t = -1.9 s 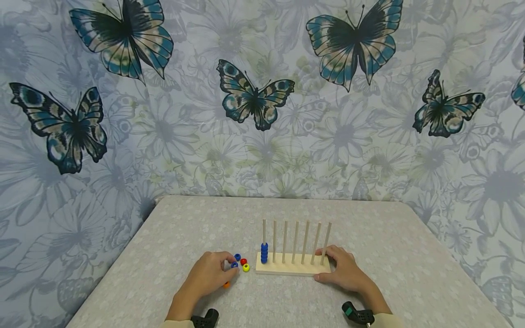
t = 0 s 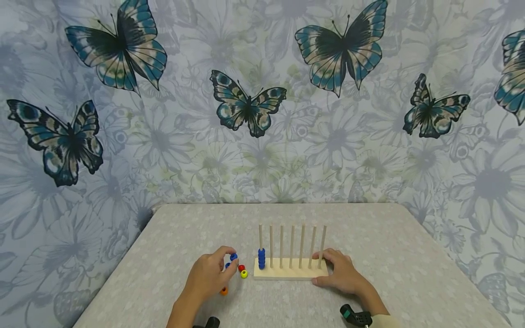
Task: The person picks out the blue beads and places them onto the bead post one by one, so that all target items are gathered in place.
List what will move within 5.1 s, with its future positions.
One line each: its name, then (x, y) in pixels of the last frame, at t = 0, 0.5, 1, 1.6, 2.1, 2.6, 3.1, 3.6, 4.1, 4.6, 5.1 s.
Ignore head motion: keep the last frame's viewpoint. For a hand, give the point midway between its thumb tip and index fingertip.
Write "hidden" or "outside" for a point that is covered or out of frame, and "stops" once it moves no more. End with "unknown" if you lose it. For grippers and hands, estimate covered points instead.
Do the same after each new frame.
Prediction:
blue bead: (234, 257) (236, 248) (240, 235) (251, 223) (253, 221) (255, 222) (257, 222) (259, 223) stops
left hand: (231, 258) (232, 250) (237, 237) (248, 225) (250, 223) (252, 223) (253, 222) (256, 223) stops

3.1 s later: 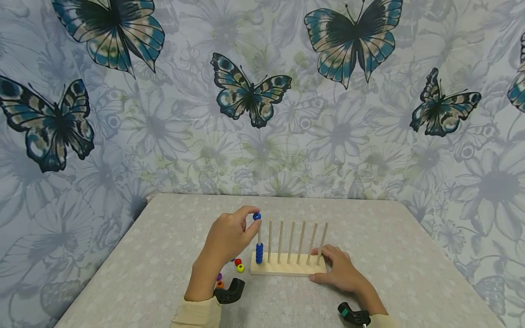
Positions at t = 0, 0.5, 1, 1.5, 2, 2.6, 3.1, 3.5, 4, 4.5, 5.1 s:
blue bead: (257, 216) (259, 217) (259, 218) (259, 219) (259, 220) (259, 222) (259, 221) (259, 242) stops
left hand: (253, 217) (256, 218) (256, 218) (256, 219) (256, 220) (256, 222) (255, 222) (255, 220) (252, 218) (246, 214) (239, 214)

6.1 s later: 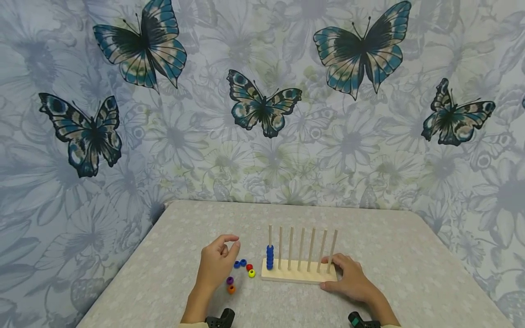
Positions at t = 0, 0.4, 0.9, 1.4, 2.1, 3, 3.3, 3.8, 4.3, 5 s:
left hand: (233, 241) (230, 246) (232, 254) (233, 260) (232, 262) (231, 264) (231, 264) (231, 265) (231, 266) (229, 260)

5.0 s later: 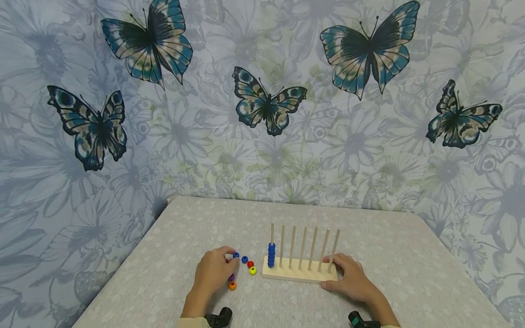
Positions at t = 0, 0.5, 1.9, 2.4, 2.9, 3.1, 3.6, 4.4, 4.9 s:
blue bead: (236, 256) (238, 251) (247, 230) (253, 215) (257, 210) (259, 211) (267, 215) (270, 217) (270, 220)
left hand: (230, 256) (233, 252) (241, 232) (248, 217) (254, 211) (254, 211) (261, 216) (264, 217) (264, 219)

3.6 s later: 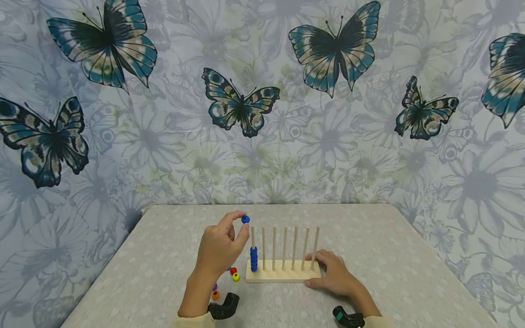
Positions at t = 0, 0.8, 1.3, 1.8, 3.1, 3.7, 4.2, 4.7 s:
blue bead: (245, 220) (249, 221) (250, 224) (252, 224) (252, 227) (253, 229) (253, 245) (253, 245)
left hand: (239, 221) (243, 222) (243, 224) (245, 226) (247, 228) (247, 229) (247, 229) (243, 225)

